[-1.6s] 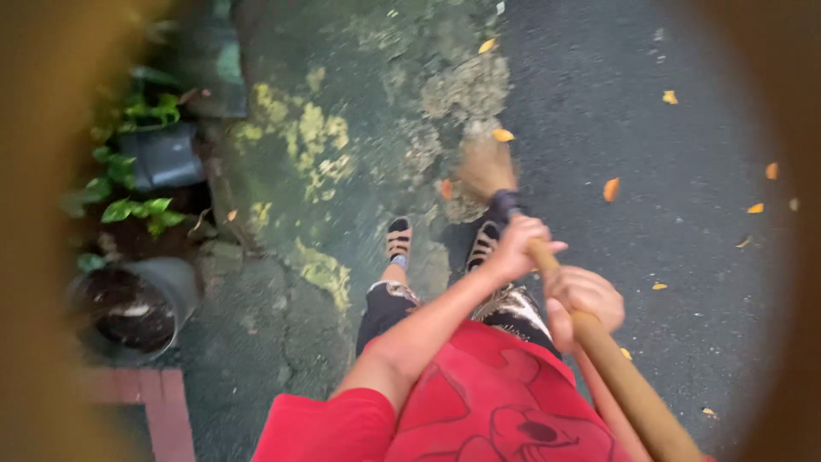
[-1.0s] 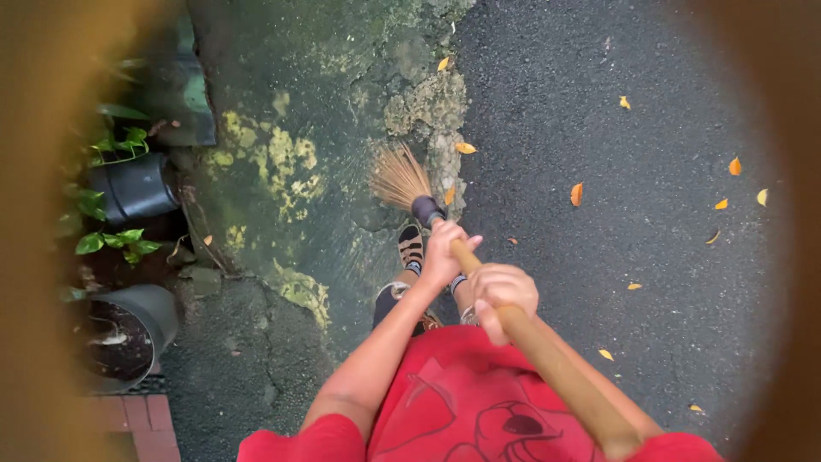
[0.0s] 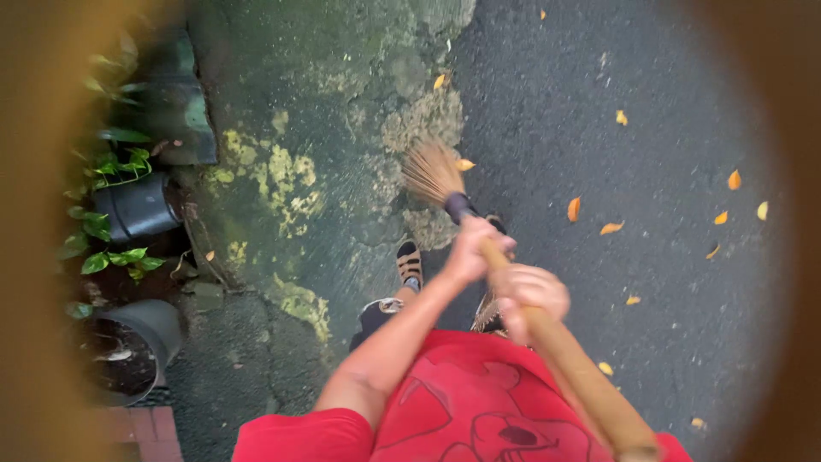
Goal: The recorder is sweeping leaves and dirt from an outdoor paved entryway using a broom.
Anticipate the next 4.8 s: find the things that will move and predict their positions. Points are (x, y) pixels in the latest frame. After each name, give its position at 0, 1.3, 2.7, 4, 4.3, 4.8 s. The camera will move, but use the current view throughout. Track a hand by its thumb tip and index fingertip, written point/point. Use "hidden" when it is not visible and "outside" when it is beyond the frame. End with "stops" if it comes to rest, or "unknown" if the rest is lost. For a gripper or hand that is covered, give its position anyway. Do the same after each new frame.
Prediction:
stick broom with wooden handle: (493, 254) (604, 92) (612, 19) outside outside outside
yellow-orange oval leaf: (463, 164) (632, 175) (632, 175) hidden hidden hidden
left hand: (511, 246)/(495, 249) (629, 115)/(603, 116) (606, 45)/(593, 47) outside outside outside
right hand: (498, 302)/(511, 312) (634, 88)/(653, 114) outside/(669, 1) outside outside outside

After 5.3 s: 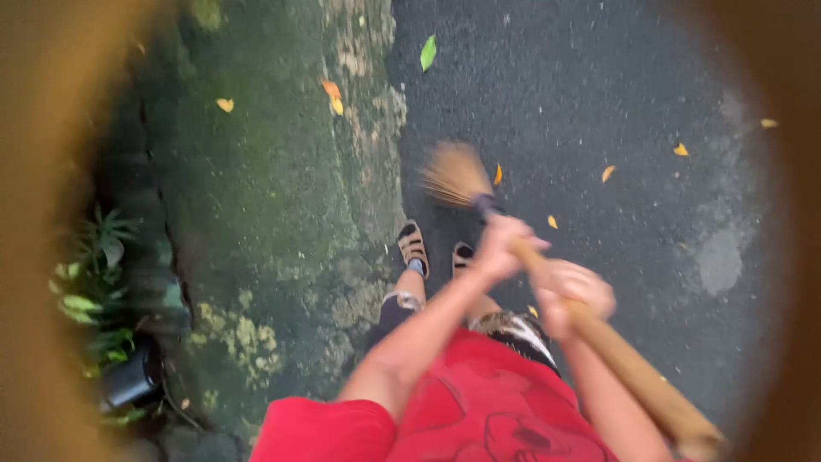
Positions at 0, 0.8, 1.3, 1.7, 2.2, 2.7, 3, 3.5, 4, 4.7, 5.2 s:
stick broom with wooden handle: (526, 254) (434, 219) (438, 171) (446, 118) (387, 63) (399, 45) (324, 32) (395, 32) (356, 8) outside outside
broad orange leaf: (498, 175) (613, 137) stops
green leaf: (428, 51) (428, 51) (428, 51) (428, 51) (428, 51) (423, 36) (431, 22) (431, 22) (431, 22) (566, 34) (569, 35)
orange pointed leaf: (331, 89) (331, 89) (331, 89) (331, 89) (331, 89) (331, 89) (331, 89) (365, 52) (548, 13) stops
yellow pointed leaf: (337, 107) (337, 107) (337, 107) (337, 107) (337, 107) (337, 107) (337, 107) (371, 85) (532, 20) stops
left hand: (545, 247)/(523, 249) (456, 209)/(434, 218) (477, 163)/(455, 168) (473, 120)/(456, 128) (424, 70)/(405, 83) (446, 56)/(428, 66) (384, 46)/(364, 57) (439, 48)/(419, 56) (398, 31)/(378, 43) (529, 0)/(506, 9) (475, 1)/(448, 13)
right hand: (545, 284)/(552, 291) (439, 240)/(454, 252) (426, 207)/(445, 219) (449, 118)/(465, 132) (389, 62)/(403, 70) (364, 29)/(379, 48) (278, 19)/(296, 28) (367, 1)/(384, 19) outside outside outside

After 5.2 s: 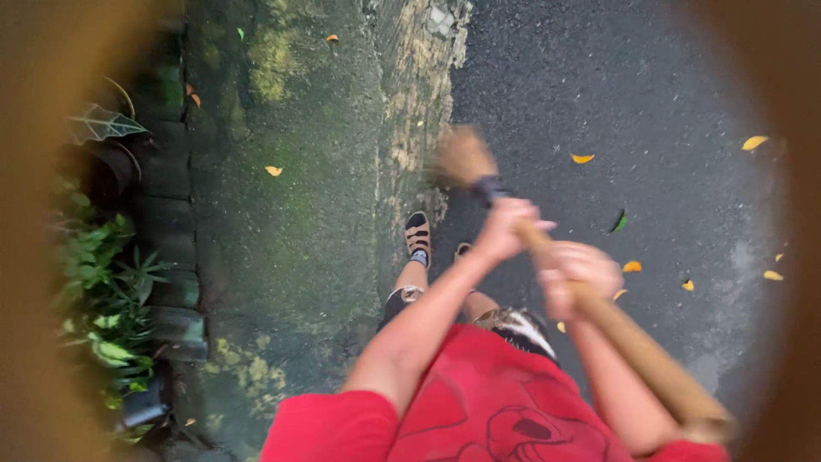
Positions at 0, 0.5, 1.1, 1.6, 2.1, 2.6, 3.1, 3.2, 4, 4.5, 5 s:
stick broom with wooden handle: (531, 236) (491, 216) (583, 181) (443, 152) (407, 138) (291, 208) (276, 101) (275, 88) (286, 2) (217, 31) (248, 116)
small brown-orange leaf: (332, 38) (332, 38) (332, 38) (332, 38) (332, 38) (332, 38) (332, 37) (332, 36) (361, 168) (377, 234) (377, 234)
left hand: (551, 228)/(524, 229) (520, 209)/(492, 214) (611, 186)/(584, 185) (469, 141)/(451, 152) (458, 117)/(441, 129) (327, 186)/(319, 197) (319, 74)/(313, 92) (315, 67)/(312, 86) outside/(328, 6) (258, 9)/(259, 37) (277, 97)/(284, 118)
right hand: (548, 263)/(557, 281) (495, 256)/(508, 274) (593, 202)/(608, 226) (465, 178)/(484, 187) (372, 182)/(386, 191) (260, 227)/(272, 227) (256, 149)/(258, 139) (254, 123)/(257, 114) (258, 13)/(263, 5) (188, 40)/(187, 16) (215, 84)/(209, 67)

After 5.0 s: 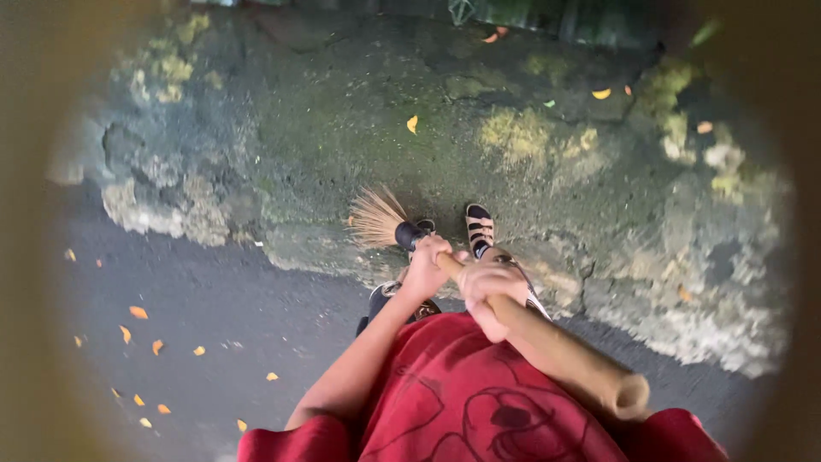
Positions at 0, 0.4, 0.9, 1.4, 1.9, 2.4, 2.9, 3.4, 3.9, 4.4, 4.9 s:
stick broom with wooden handle: (449, 264) (492, 223) (428, 259) (386, 243) (376, 242) (367, 279) (402, 257) (453, 283) (482, 295) (592, 250) (599, 307)
folded yellow leaf: (412, 123) (412, 123) (412, 123) (386, 156) (327, 222) stops
left hand: (468, 256)/(450, 259) (516, 201)/(495, 208) (456, 241)/(440, 246) (417, 218)/(402, 228) (413, 214)/(397, 222) (394, 248)/(384, 263) (424, 228)/(416, 239) (478, 250)/(460, 257) (498, 263)/(484, 275) (604, 219)/(586, 227) (608, 270)/(588, 277)
right hand: (469, 301)/(482, 303) (483, 283)/(492, 280) (443, 313)/(448, 304) (380, 283)/(383, 279) (363, 310)/(375, 305) (378, 325)/(381, 315) (403, 301)/(412, 293) (465, 361)/(479, 357) (512, 349)/(516, 342) (623, 309)/(636, 305) (671, 393)/(683, 387)

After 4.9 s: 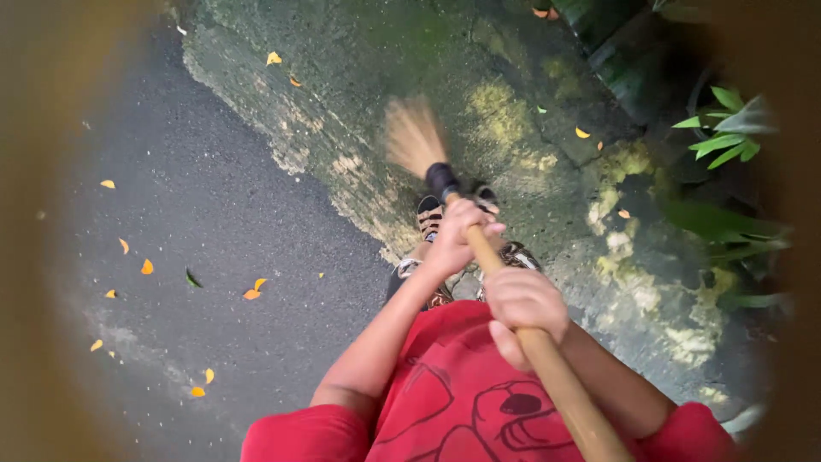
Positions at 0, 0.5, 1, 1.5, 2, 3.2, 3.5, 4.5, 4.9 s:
stick broom with wooden handle: (480, 244) (502, 230) (656, 225) (687, 237) (645, 224) (613, 229) (600, 205) (519, 183) (616, 89)
yellow crescent leaf: (581, 132) (581, 132) (581, 132) (581, 132) hidden (450, 119) (375, 133) stops
left hand: (503, 231)/(483, 229) (522, 220)/(503, 222) (667, 220)/(643, 218) (690, 230)/(665, 226) (658, 228)/(645, 219) (615, 223)/(588, 222) (614, 196)/(593, 194) (535, 172)/(516, 177) (625, 87)/(596, 93)
right hand: (493, 322)/(508, 320) (513, 277)/(522, 273) (660, 281)/(675, 282) (739, 314)/(758, 314) (655, 267)/(668, 267) (683, 303)/(691, 296) (604, 259)/(615, 253) (539, 222)/(553, 218) (657, 136)/(683, 130)

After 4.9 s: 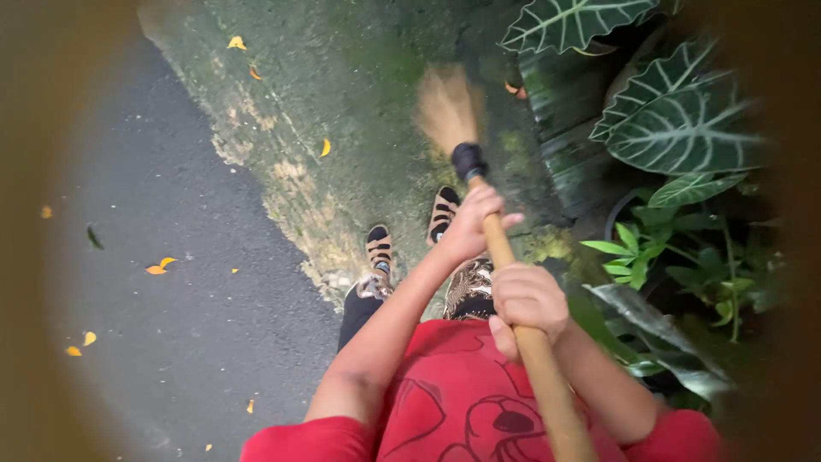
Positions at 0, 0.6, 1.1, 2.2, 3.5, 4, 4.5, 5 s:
stick broom with wooden handle: (495, 236) (541, 228) (568, 226) (556, 291) (347, 346) (314, 343) (307, 369) (252, 351)
reddish-brown leaf: (511, 89) (497, 99) hidden hidden hidden (152, 308) (152, 308) hidden
left hand: (519, 222)/(495, 217) (561, 226)/(535, 221) (583, 232)/(565, 224) (571, 300)/(557, 283) (383, 320)/(364, 316) (359, 319)/(347, 313) (356, 331)/(337, 329) (299, 312)/(281, 317)
right hand: (490, 314)/(510, 317) (559, 297)/(580, 297) (574, 270)/(587, 267) (557, 361)/(557, 371) (334, 426)/(344, 427) (269, 419)/(283, 421) outside (224, 428)/(239, 426)

